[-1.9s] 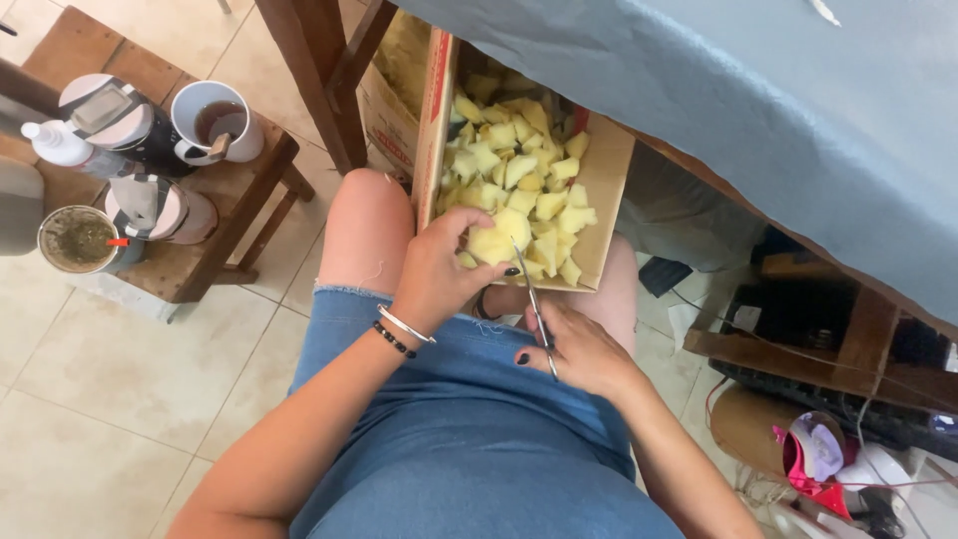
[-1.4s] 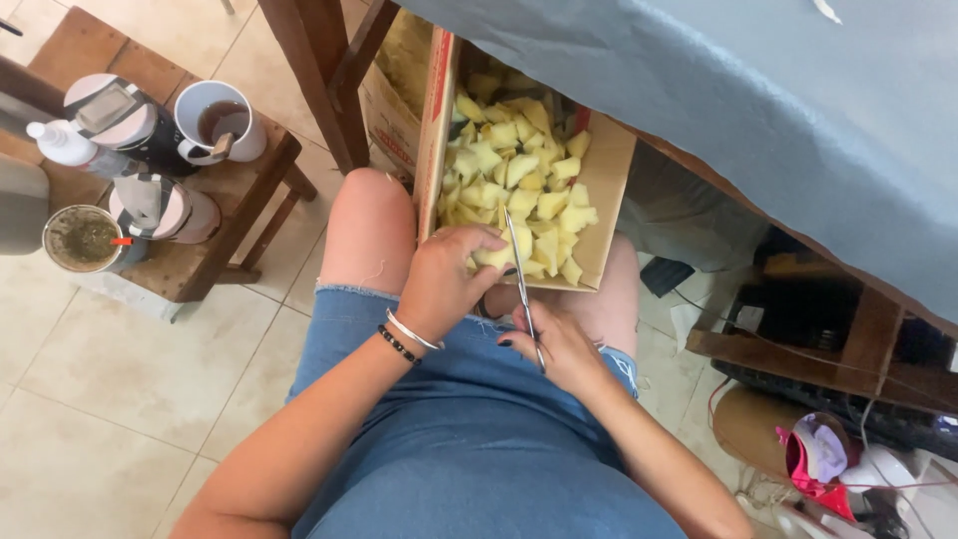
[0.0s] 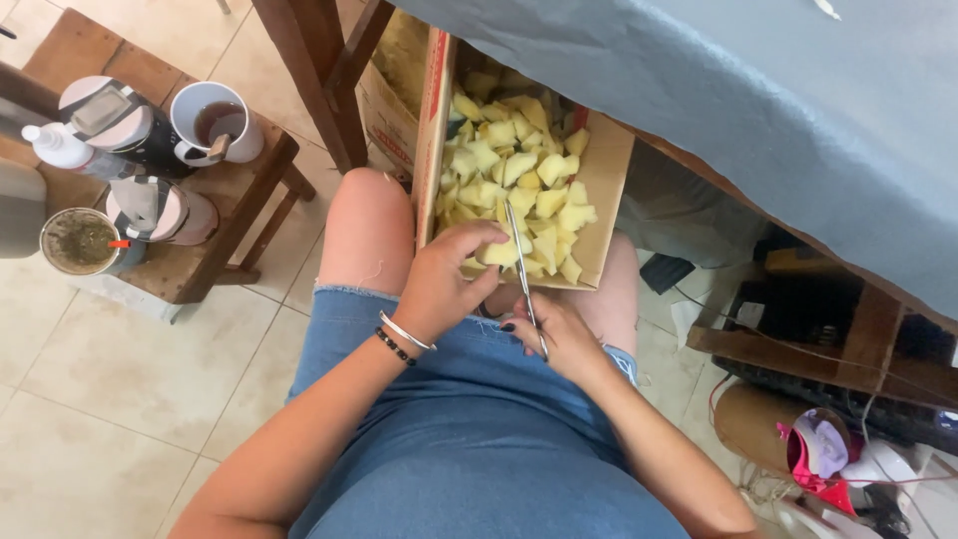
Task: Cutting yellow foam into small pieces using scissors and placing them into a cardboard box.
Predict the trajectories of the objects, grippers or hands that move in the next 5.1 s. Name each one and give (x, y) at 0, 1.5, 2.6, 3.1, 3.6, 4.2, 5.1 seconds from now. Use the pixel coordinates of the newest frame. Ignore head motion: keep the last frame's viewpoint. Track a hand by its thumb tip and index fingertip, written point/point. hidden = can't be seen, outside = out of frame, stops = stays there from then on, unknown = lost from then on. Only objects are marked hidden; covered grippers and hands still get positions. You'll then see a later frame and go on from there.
small yellow foam chunk: (501, 250) (487, 236) (487, 231) (507, 248) (486, 240) (498, 246) (494, 236)
left hand: (497, 268)/(508, 235) (485, 255)/(477, 210) (477, 246)/(488, 218) (496, 255)/(500, 231) (490, 255)/(484, 222) (488, 259)/(470, 213) (493, 253)/(473, 208)
right hand: (506, 321)/(518, 322) (523, 321)/(525, 326) (507, 324)/(515, 327) (499, 337)/(510, 313) (502, 326)/(519, 327) (498, 342)/(518, 320) (505, 341)/(514, 319)

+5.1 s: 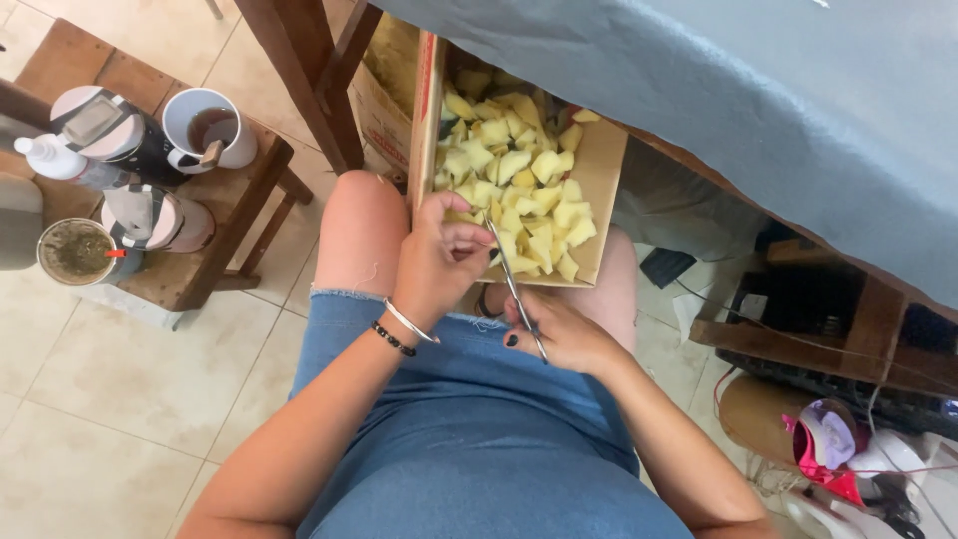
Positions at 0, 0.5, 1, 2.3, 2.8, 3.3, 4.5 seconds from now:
metal scissors: (512, 284) (514, 281) (664, 228) (705, 258) (701, 250) (705, 264) (688, 241)
cardboard box of foam pieces: (515, 174) (515, 174) (525, 180) (592, 207) (585, 210) (588, 219) (580, 213)
large yellow foam sheet: (392, 60) (392, 60) (392, 60) (392, 60) hidden hidden (418, 202)
left hand: (487, 253)/(466, 209) (473, 238)/(448, 203) (452, 226)/(419, 154) (518, 225)/(529, 161) (445, 109)/(437, 119) (462, 122)/(457, 122) (439, 288)/(417, 259)
right hand: (501, 341)/(511, 319) (503, 333)/(518, 333) (618, 230)/(630, 221) (659, 251)/(677, 249) (682, 232)/(678, 250) (686, 249)/(698, 258) (655, 247)/(670, 235)

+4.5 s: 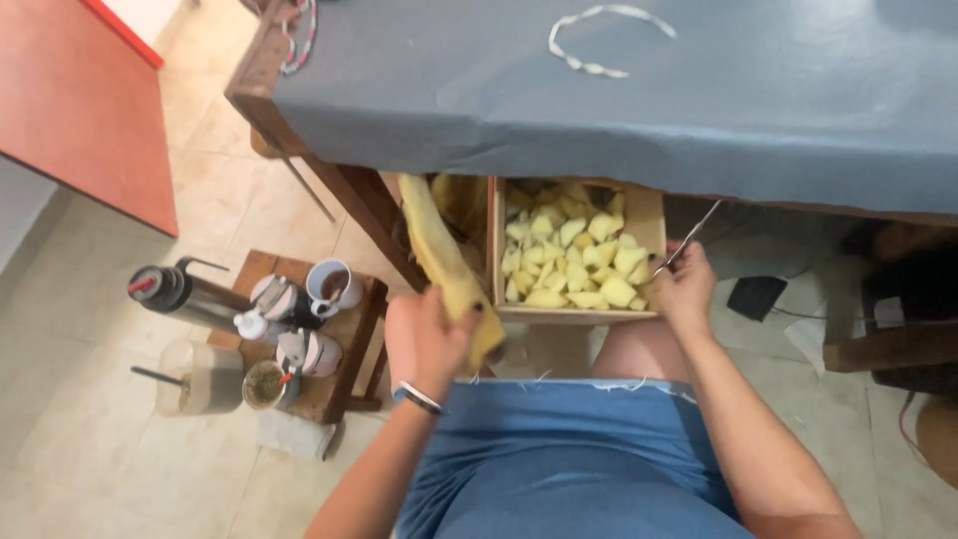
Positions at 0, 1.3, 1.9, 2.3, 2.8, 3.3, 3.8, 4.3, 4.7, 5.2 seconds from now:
metal scissors: (684, 243) (705, 308) (846, 235) (806, 289) (745, 328) (719, 301) (713, 302) (707, 298) (835, 297) (930, 24)
cardboard box of foam pieces: (576, 247) (560, 262) stops
large yellow foam sheet: (445, 262) (499, 14) outside (647, 31) (625, 70) (616, 94) (597, 100) (591, 68) (599, 33) (606, 42)
left hand: (471, 314)/(452, 298) (192, 35)/outside outside (649, 192)/(614, 191) (764, 242)/(736, 251) (728, 268)/(714, 254) (678, 264)/(670, 252) (736, 263)/(710, 239) (675, 172)/(680, 194) (643, 262)/(628, 223)
right hand: (659, 257)/(667, 244) (718, 381)/(677, 326) (844, 307)/(768, 245) (796, 353)/(743, 304) (712, 371)/(725, 348) (685, 341)/(706, 330) (682, 341)/(704, 341) (679, 340)/(698, 321) (849, 388)/(863, 319) (941, 91)/outside

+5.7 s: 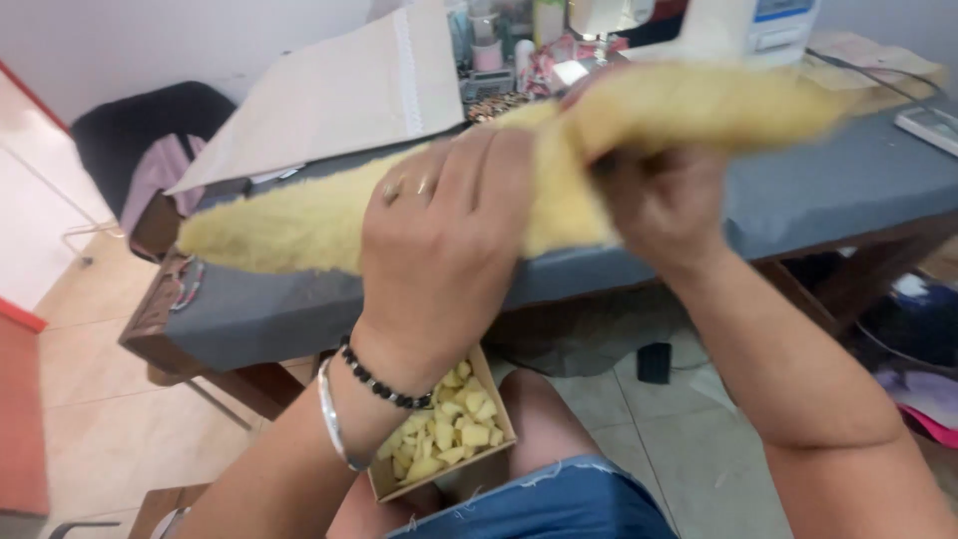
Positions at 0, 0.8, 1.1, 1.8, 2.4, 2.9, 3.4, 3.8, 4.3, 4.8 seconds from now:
metal scissors: (612, 180) (612, 180) (612, 180) (612, 180) (612, 180) (612, 180) (629, 180) (641, 180) (655, 180) hidden
large yellow foam sheet: (449, 187) (872, 350) (877, 396) (656, 354) (549, 205) (391, 209) (467, 233) stops
long yellow foam strip: hidden outside outside outside outside outside (701, 323) (472, 330) (379, 427) (372, 444)
left hand: (506, 141)/(514, 146) (895, 411)/(901, 392) (859, 428)/(906, 417) (600, 356)/(608, 339) (470, 156)/(459, 123) (321, 129)/(322, 150) (499, 376)/(494, 276) (445, 391)/(429, 336) (383, 435)/(375, 414) (376, 440)/(375, 423)
right hand: (605, 129)/(584, 111) outside outside outside outside (946, 338)/(955, 309) (771, 340)/(776, 293) (502, 337)/(480, 302) (673, 192)/(666, 172) unknown

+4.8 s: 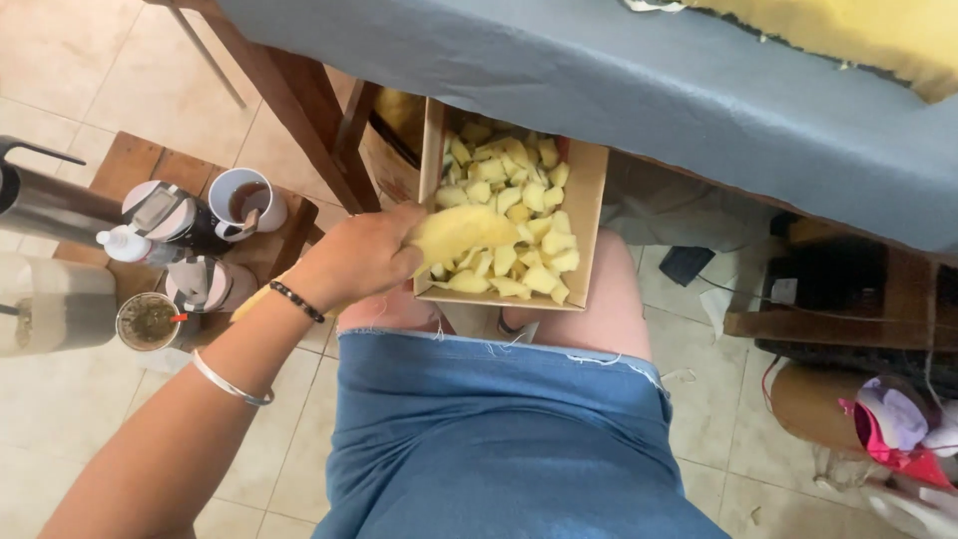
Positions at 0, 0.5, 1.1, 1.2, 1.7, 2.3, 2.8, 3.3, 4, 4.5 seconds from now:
metal scissors: hidden hidden (518, 269) (515, 257) (518, 265) (511, 271) (534, 289) (518, 279) (534, 286) (529, 281)
long yellow foam strip: (412, 252) (415, 258) (431, 278) (431, 274) (418, 275) (423, 285) (410, 277) (405, 292) (412, 297) (409, 301)
left hand: (420, 253)/(420, 225) (436, 260)/(422, 234) (452, 255)/(449, 251) (452, 253)/(449, 248) (445, 251)/(439, 234) (466, 257)/(459, 244) (447, 252)/(453, 236) (458, 260)/(464, 246) (472, 285)/(483, 265) (474, 269)/(475, 260)

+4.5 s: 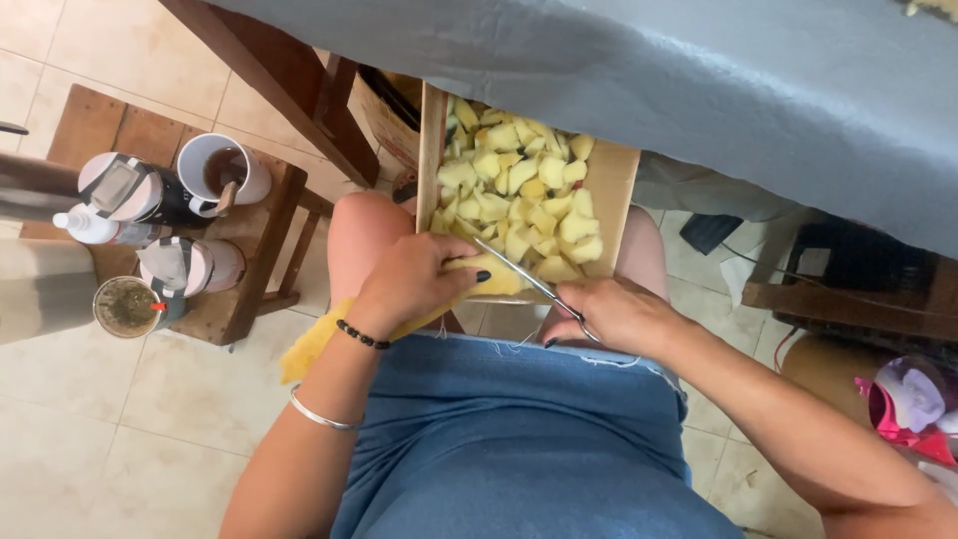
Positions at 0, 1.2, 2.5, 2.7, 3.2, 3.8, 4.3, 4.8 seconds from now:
metal scissors: (542, 289) (540, 296) (527, 308) (530, 304) (548, 316) (523, 293) (551, 299) (549, 294)
long yellow foam strip: (404, 311) (397, 304) (393, 329) (396, 314) (402, 310) stops
left hand: (479, 276)/(481, 261) (460, 256)/(459, 242) (501, 307)/(479, 276) (482, 327)/(452, 272) (469, 301)/(453, 256) (491, 298)/(473, 257) (470, 318)/(463, 271) (471, 313)/(473, 274)
right hand: (546, 342)/(570, 321) (529, 347)/(539, 346) (522, 367)/(552, 337) (524, 359)/(551, 340) (539, 372)/(552, 349) (511, 341)/(524, 348) (562, 376)/(578, 314) (566, 352)/(580, 299)

